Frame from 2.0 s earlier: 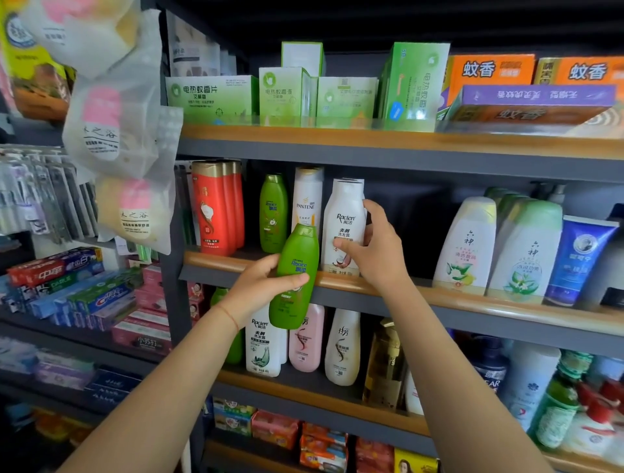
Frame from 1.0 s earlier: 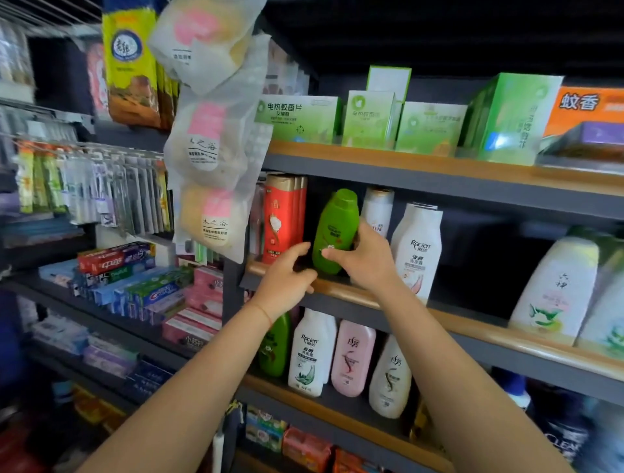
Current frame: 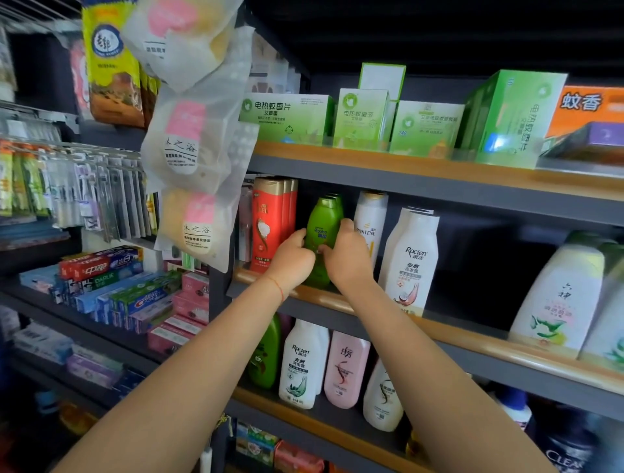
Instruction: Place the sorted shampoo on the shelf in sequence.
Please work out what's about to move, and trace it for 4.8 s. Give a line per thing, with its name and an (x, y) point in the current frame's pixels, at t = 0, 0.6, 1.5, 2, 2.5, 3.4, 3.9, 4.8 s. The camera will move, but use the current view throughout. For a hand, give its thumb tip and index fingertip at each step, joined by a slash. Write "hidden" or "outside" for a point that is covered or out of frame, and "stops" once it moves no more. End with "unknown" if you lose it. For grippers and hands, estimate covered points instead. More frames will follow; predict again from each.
pink shampoo bottle: hidden hidden outside outside (141, 412) (482, 262) (456, 269) (459, 262)
left hand: (306, 259)/(317, 230) (193, 372)/(205, 371) outside outside (142, 410)/(147, 397) (423, 278)/(404, 224) (431, 292)/(398, 221) (423, 291)/(386, 226)
right hand: (324, 246)/(339, 230) (237, 335)/(235, 342) outside outside (130, 463)/(143, 437) (462, 289)/(485, 269) (456, 292)/(469, 284) (433, 285)/(474, 278)

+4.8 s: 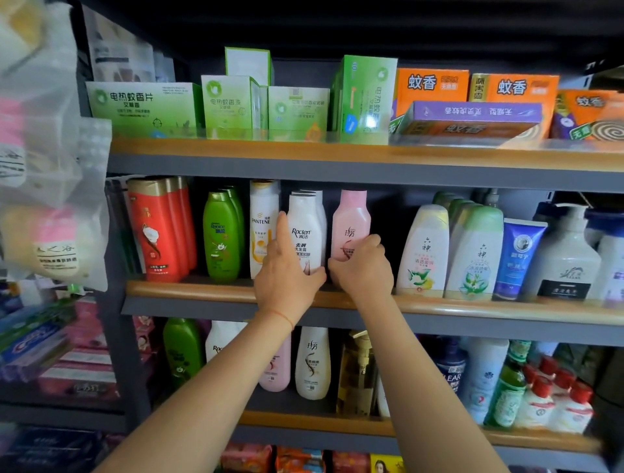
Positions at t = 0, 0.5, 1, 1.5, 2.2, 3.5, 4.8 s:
pink shampoo bottle: (350, 234) (353, 235) hidden hidden hidden (348, 222) hidden
brown shampoo bottle: outside outside outside outside outside (371, 231) (349, 226)
left hand: (322, 267)/(278, 212) (322, 266)/(281, 212) outside outside outside (290, 293)/(289, 285) (212, 341)/(219, 332)
right hand: (332, 259)/(365, 246) (343, 258)/(375, 240) (108, 467)/outside outside outside (339, 252)/(380, 242) (247, 307)/(252, 301)

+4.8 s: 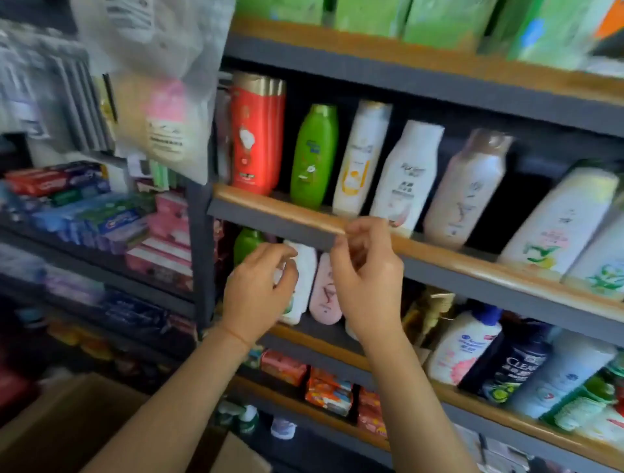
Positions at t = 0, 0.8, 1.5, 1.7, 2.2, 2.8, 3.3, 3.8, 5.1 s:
cream Lafang shampoo bottle: hidden outside outside outside (147, 386) (455, 219) (490, 196) (483, 191) hidden
open cardboard box: (107, 434) outside outside outside outside stops
left hand: (292, 262)/(296, 256) outside (1, 457)/outside (8, 465)/outside (116, 380)/(120, 382) (388, 241)/(389, 228) (451, 243)/(443, 192) (475, 237)/(481, 189) (150, 349)/(159, 351)
right hand: (341, 236)/(347, 231) outside outside outside (173, 385)/(177, 378) (425, 241)/(438, 223) (474, 213)/(492, 195) (458, 223)/(484, 205) (202, 336)/(207, 343)

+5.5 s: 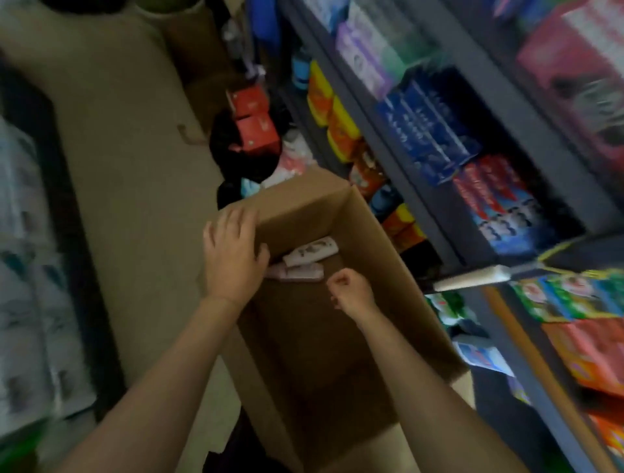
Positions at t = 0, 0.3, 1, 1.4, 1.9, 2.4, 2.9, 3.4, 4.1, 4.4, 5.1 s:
white Rocien shampoo bottle: (311, 252) (311, 252) (304, 287) (360, 259) hidden hidden hidden hidden hidden hidden hidden
open cardboard box: (331, 322) (326, 301) (324, 291) (335, 326) (335, 326) hidden hidden hidden hidden hidden hidden
left hand: (262, 248)/(250, 217) (271, 229)/(247, 238) (269, 227)/(246, 236) (361, 272)/(351, 250) unknown
right hand: (328, 281)/(327, 282) (312, 260)/(312, 254) (298, 290)/(302, 291) (370, 213)/(353, 230) unknown

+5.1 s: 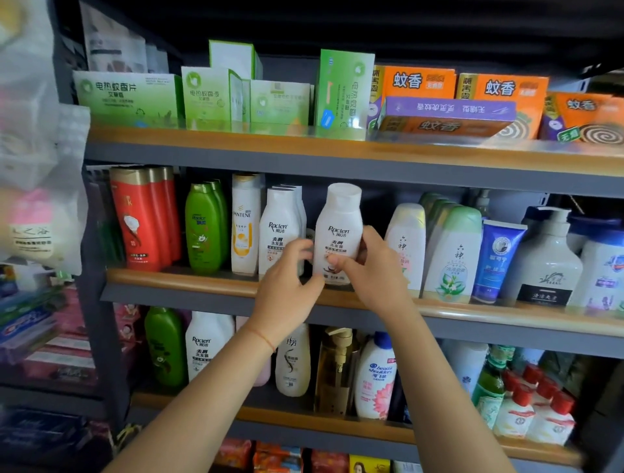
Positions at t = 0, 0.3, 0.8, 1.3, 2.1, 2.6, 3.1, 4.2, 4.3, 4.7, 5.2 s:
brown shampoo bottle: hidden hidden hidden hidden hidden hidden hidden hidden hidden (335, 270) (332, 226)
cream Lafang shampoo bottle: (317, 243) (317, 244) (318, 246) (329, 231) (334, 232) (344, 229) (296, 266) (242, 274) (243, 267) (248, 268) (251, 268)
white Rocien shampoo bottle: (337, 234) (298, 255) (256, 279) (259, 282) (261, 278) (262, 275) (262, 288) (225, 291) (230, 292) (234, 293) (238, 295)
left hand: (321, 269)/(316, 241) (301, 246)/(300, 247) (251, 264)/(257, 267) (254, 265)/(261, 266) (258, 258)/(266, 261) (264, 258)/(272, 256) (253, 261)/(275, 251) (219, 263)/(243, 267) (225, 264)/(244, 267) (230, 267)/(245, 272) (233, 270)/(254, 274)
right hand: (330, 257)/(344, 243) (315, 255)/(302, 254) (309, 271)/(333, 244) (300, 249)/(324, 235) (314, 247)/(335, 230) (322, 255)/(337, 225) (292, 261)/(289, 262) (329, 259)/(321, 238) (319, 262)/(313, 238) (319, 273)/(320, 237) (323, 239)/(348, 230)

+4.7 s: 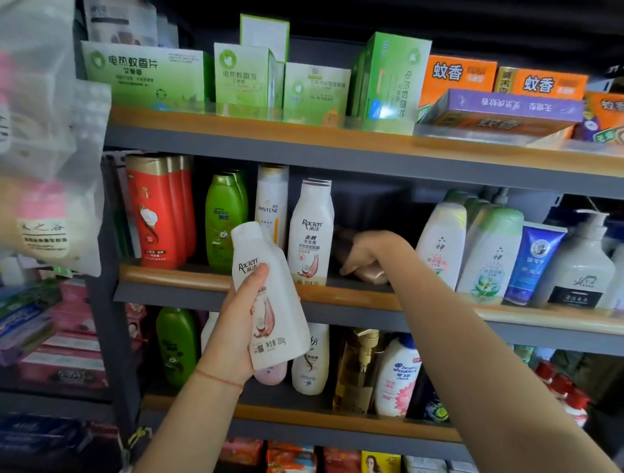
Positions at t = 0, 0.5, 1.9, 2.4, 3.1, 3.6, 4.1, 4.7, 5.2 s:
pink shampoo bottle: hidden hidden hidden hidden hidden (374, 219) (369, 254) (398, 248) (375, 231)
brown shampoo bottle: (369, 270) (371, 225) (352, 226) stops
cream Lafang shampoo bottle: (282, 268) (286, 269) (294, 267) (293, 269) (295, 270) (300, 270) (300, 275) (303, 281) (300, 281)
white Rocien shampoo bottle: (268, 295) (274, 298) (282, 303) (281, 306) (282, 308) (287, 309) (287, 313) (287, 313) (284, 305)
left hand: (269, 269)/(275, 271) (273, 273)/(286, 274) (284, 274)/(294, 275) (281, 277)/(297, 279) (283, 279)/(300, 282) (289, 279)/(307, 280) (285, 281)/(304, 283) (290, 280)/(307, 281) (285, 273)/(298, 272)
right hand: (345, 272)/(343, 233) (352, 237)/(376, 228) (335, 239)/(343, 225) (372, 246)/(377, 232) (363, 264)/(369, 252) (372, 227)/(378, 220) (369, 297)/(352, 268) (382, 254)/(388, 236) (353, 242)/(386, 223)

